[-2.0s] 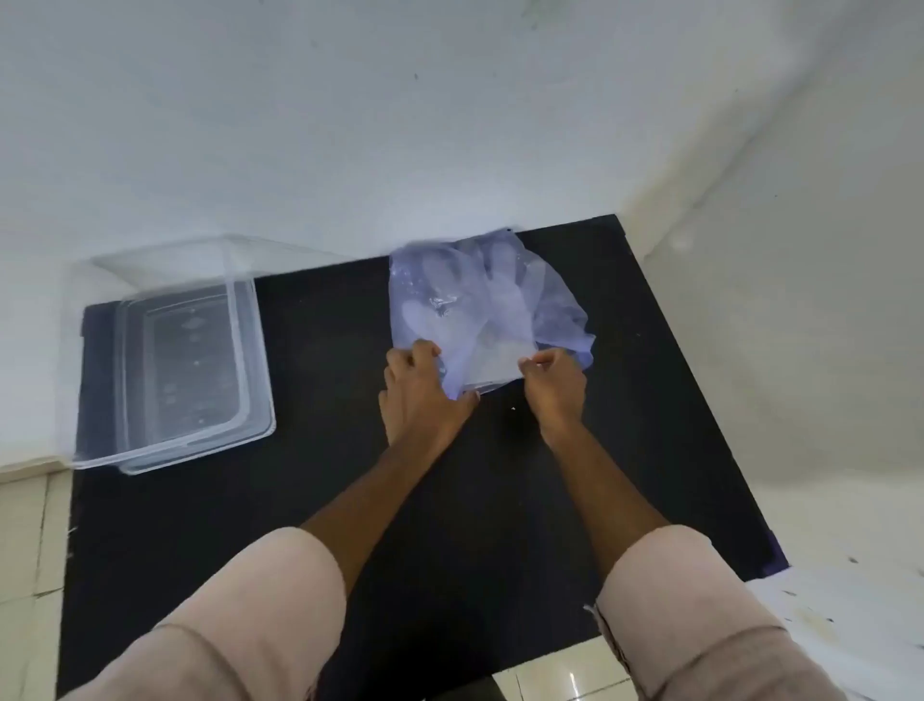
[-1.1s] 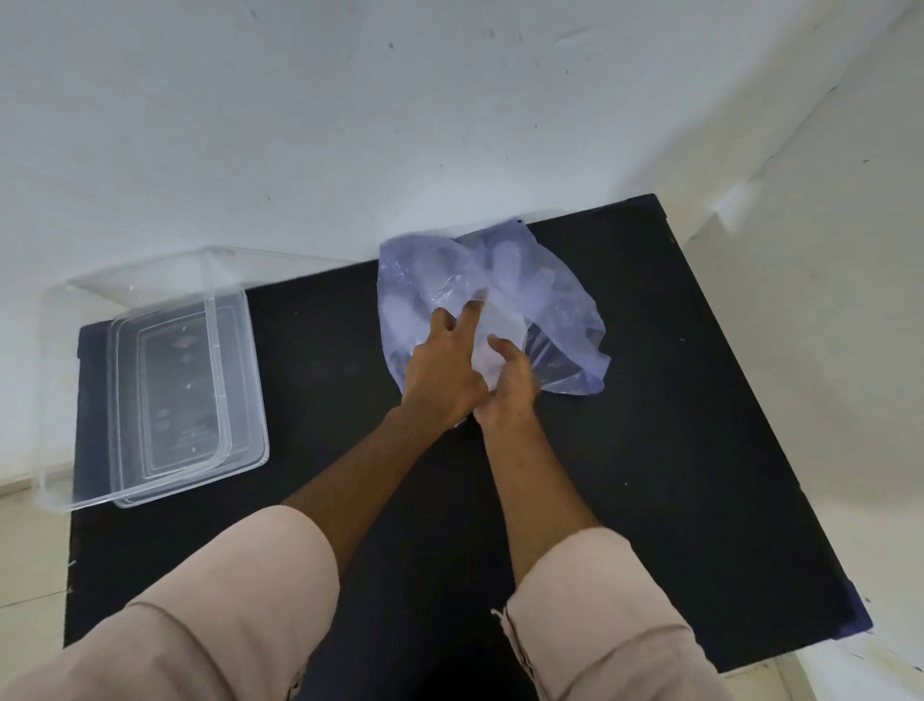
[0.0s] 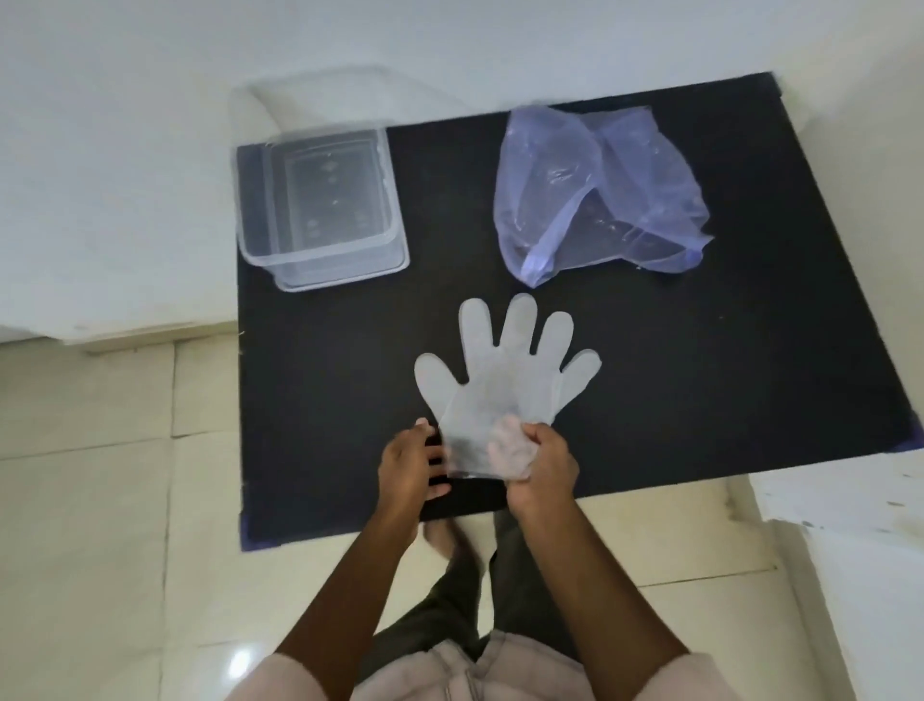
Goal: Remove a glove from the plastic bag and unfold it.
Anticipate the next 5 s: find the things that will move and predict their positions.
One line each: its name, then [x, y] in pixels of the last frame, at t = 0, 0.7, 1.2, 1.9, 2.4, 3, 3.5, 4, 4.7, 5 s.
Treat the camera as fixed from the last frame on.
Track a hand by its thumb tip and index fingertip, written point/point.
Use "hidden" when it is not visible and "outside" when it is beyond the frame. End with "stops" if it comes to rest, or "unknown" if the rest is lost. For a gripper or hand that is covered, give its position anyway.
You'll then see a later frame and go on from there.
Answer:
clear disposable plastic glove: [505, 387] [484, 400] [480, 399] [479, 399] [479, 398] [481, 397] [475, 378] [473, 380] [473, 389] [472, 388]
clear disposable plastic glove: [505, 387] [481, 406] [475, 407] [475, 406] [474, 405] [476, 403] [460, 409] [468, 403] [473, 396] [472, 396]
left hand: [422, 427]/[438, 438] [399, 458]/[419, 458] [396, 449]/[425, 446] [409, 474]/[395, 441] [383, 456]/[392, 436] [416, 466]/[399, 438] [436, 471]/[423, 435] [451, 491]/[442, 443] [455, 497]/[447, 453] [455, 497]/[449, 452]
right hand: [513, 431]/[510, 425] [423, 474]/[432, 452] [415, 457]/[430, 446] [434, 451]/[424, 457] [405, 460]/[420, 453] [431, 448]/[427, 465] [470, 403]/[470, 414] [445, 402]/[461, 419] [424, 442]/[440, 432] [433, 446]/[448, 434]

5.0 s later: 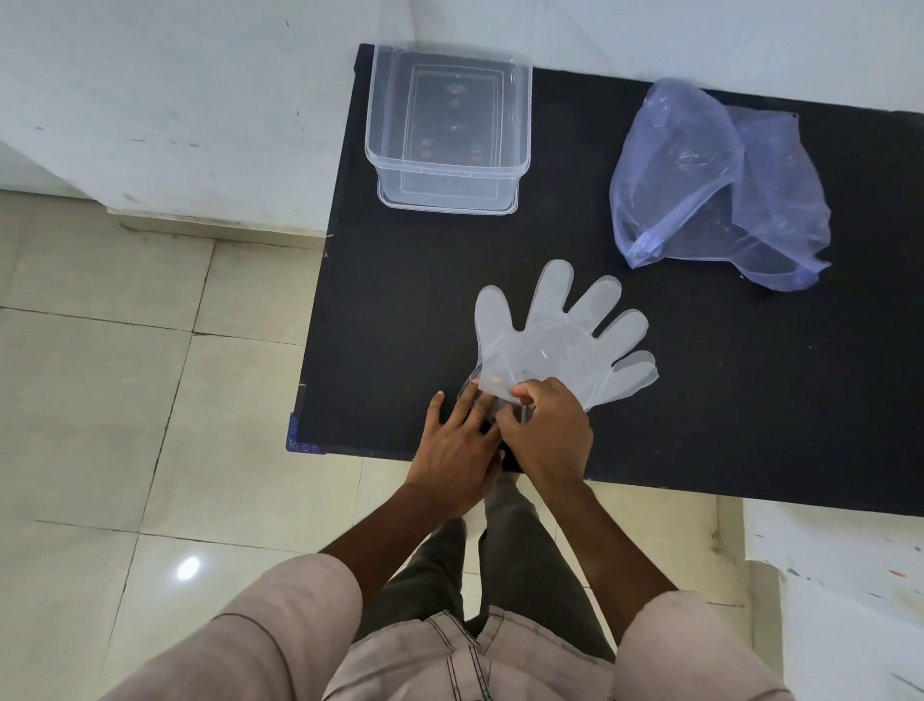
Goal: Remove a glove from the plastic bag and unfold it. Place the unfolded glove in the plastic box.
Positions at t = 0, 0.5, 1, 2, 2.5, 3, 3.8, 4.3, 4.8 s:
clear disposable plastic glove: [556, 350] [557, 345] [566, 334] [727, 260] [790, 218] [837, 230] [796, 169] [736, 151] [747, 90]
left hand: [509, 452]/[510, 408] [518, 441]/[514, 389] [527, 437]/[515, 384] [561, 402]/[547, 355] [549, 421]/[544, 366] [886, 222]/[808, 114] outside/[778, 4] outside outside
right hand: [502, 396]/[517, 389] [539, 370]/[546, 375] [573, 356]/[567, 357] [807, 185]/[779, 191] outside/[876, 106] [824, 144]/[807, 153] outside outside/[897, 5] outside

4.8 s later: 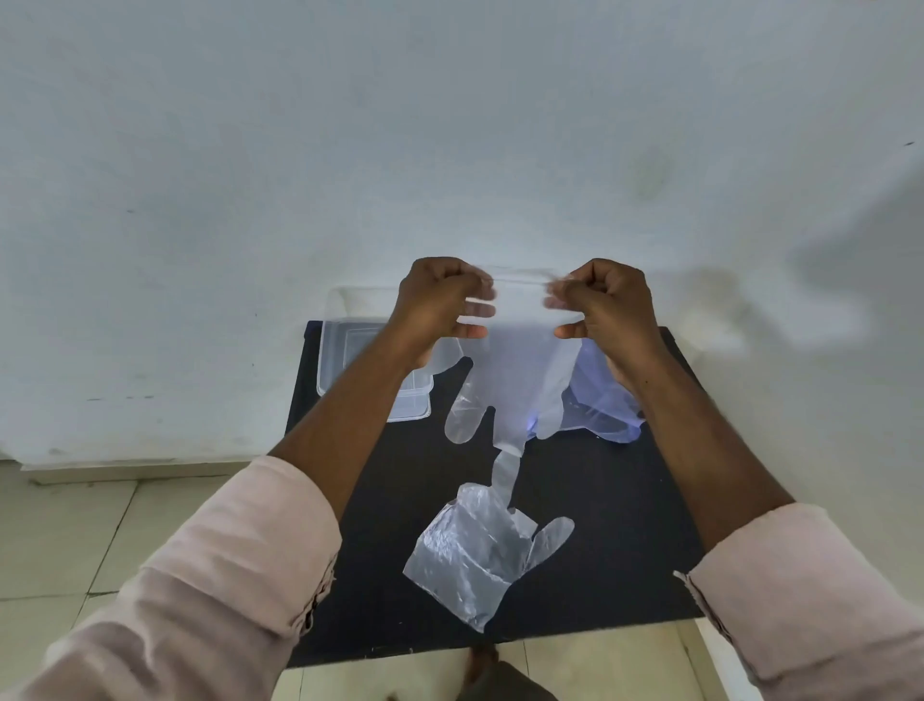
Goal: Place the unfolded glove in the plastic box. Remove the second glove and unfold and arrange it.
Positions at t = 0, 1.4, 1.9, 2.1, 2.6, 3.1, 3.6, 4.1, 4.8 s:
clear disposable plastic glove: [515, 351] [389, 254] [369, 246] [373, 288] [379, 326] [381, 351] [372, 346] [376, 361] [376, 361]
left hand: [478, 286]/[489, 287] [363, 203]/[367, 203] [349, 263]/[354, 261] [353, 318]/[360, 315] [367, 353]/[372, 356] [366, 391]/[374, 381] [362, 338]/[371, 335] [380, 312]/[387, 310] [468, 421]/[476, 418]
right hand: [558, 287]/[561, 293] [413, 211]/[411, 208] [391, 260]/[396, 265] [389, 320]/[393, 320] [382, 353]/[386, 352] [403, 383]/[390, 375] [384, 370]/[375, 378] [394, 331]/[389, 329] [492, 413]/[486, 412]

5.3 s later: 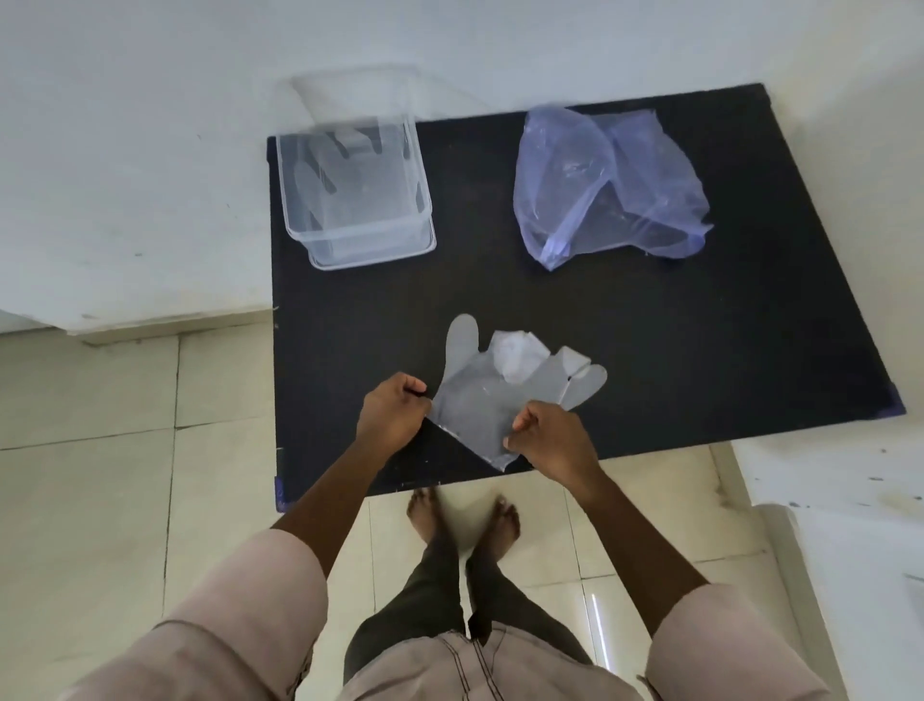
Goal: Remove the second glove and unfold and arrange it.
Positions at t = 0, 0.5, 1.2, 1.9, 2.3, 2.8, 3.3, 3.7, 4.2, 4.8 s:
clear disposable plastic glove: [505, 393] [506, 390] [503, 375] [517, 339] [519, 284] [483, 311] [436, 363] [433, 366] [417, 355] [496, 211]
left hand: [425, 401]/[425, 391] [421, 406]/[425, 396] [452, 389]/[456, 361] [493, 293]/[487, 288] [476, 229]/[469, 225] [393, 287]/[405, 288] [361, 360]/[367, 361] [357, 363]/[364, 362] [344, 336]/[350, 338] [450, 224]/[459, 225]
right hand: [509, 438]/[520, 435] [492, 438]/[516, 430] [514, 402]/[518, 393] [539, 314]/[553, 278] [547, 228]/[535, 235] [484, 222]/[496, 211] [423, 397]/[449, 389] [464, 379]/[473, 379] [521, 375]/[545, 372] [557, 247]/[566, 244]

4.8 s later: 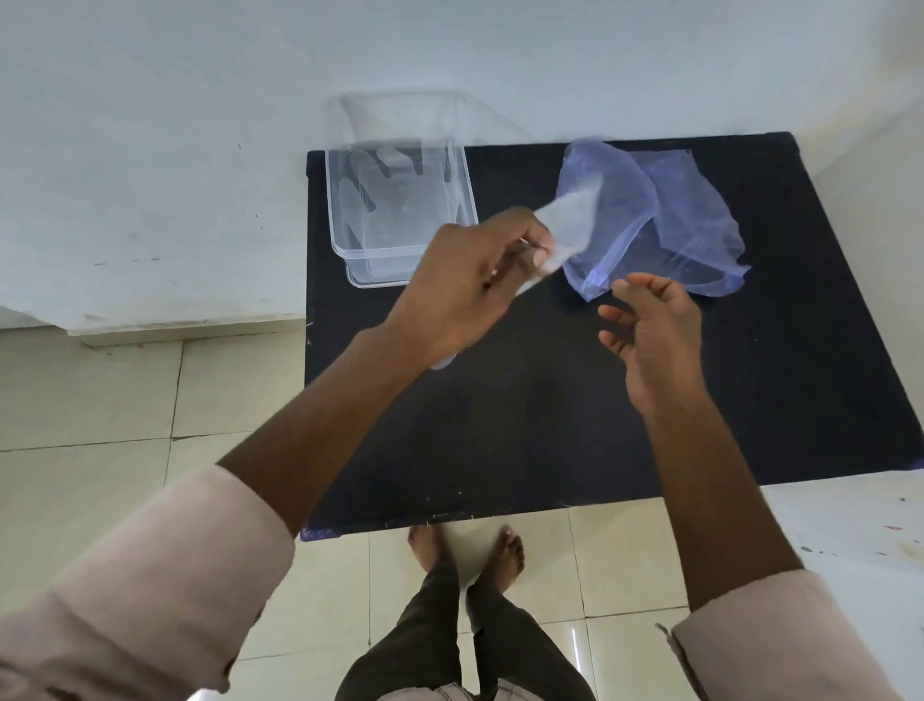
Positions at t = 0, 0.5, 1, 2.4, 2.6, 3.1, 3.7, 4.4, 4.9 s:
clear disposable plastic glove: [552, 243] [496, 415] [494, 417] [497, 398] [488, 404] stops
left hand: [533, 258]/[539, 258] [471, 469]/[478, 459] [468, 447]/[480, 439] [431, 441]/[444, 430] [422, 446]/[422, 405] [472, 431]/[435, 386] [468, 436]/[428, 394] stops
right hand: [622, 284]/[630, 281] [619, 389]/[625, 381] [520, 449]/[545, 428] [480, 464]/[486, 454] [458, 486]/[473, 462] [521, 366]/[504, 357] [513, 368]/[506, 366] [525, 384]/[517, 354] [518, 378]/[512, 368]

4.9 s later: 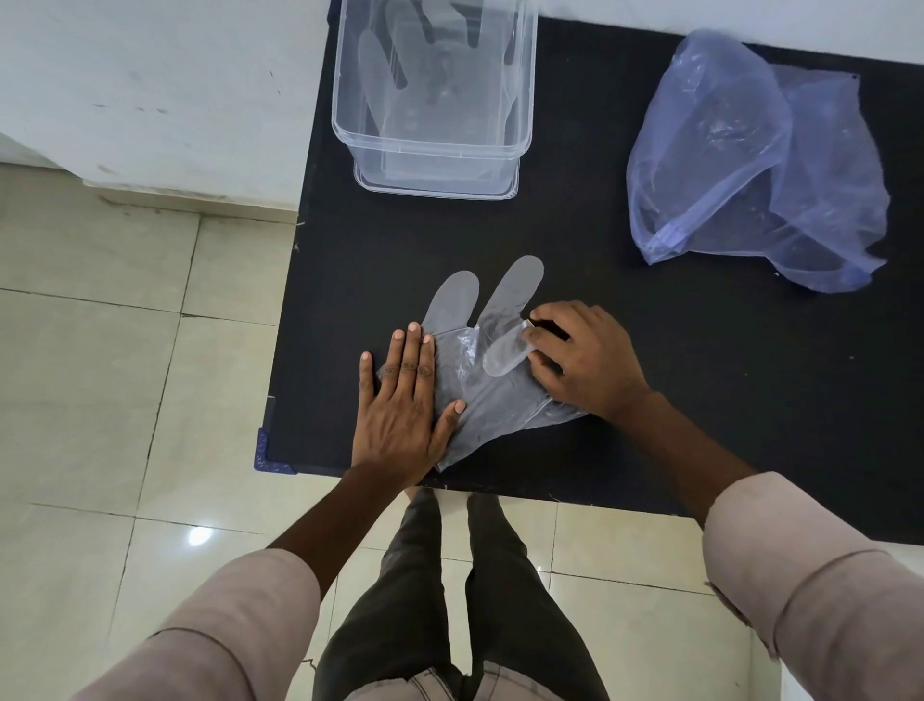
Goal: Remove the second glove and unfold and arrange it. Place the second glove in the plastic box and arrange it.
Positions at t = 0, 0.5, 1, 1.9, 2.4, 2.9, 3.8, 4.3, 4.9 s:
clear disposable plastic glove: [488, 373] [490, 372] [499, 365] [488, 368] [487, 367] [481, 374] [499, 376] [522, 355] [562, 279]
left hand: [463, 400]/[425, 338] [463, 400]/[425, 339] [463, 398]/[425, 339] [383, 367]/[375, 374] [384, 378]/[375, 391] [366, 428]/[370, 385] [444, 363]/[450, 367] [469, 289]/[460, 299] [531, 155]/[546, 174]
right hand: [537, 344]/[533, 330] [546, 336]/[549, 334] [580, 321]/[587, 313] [441, 475]/[458, 458] [444, 479]/[456, 470] [465, 458]/[477, 464] [571, 396]/[570, 397] [591, 344]/[604, 309] [692, 199]/[667, 204]

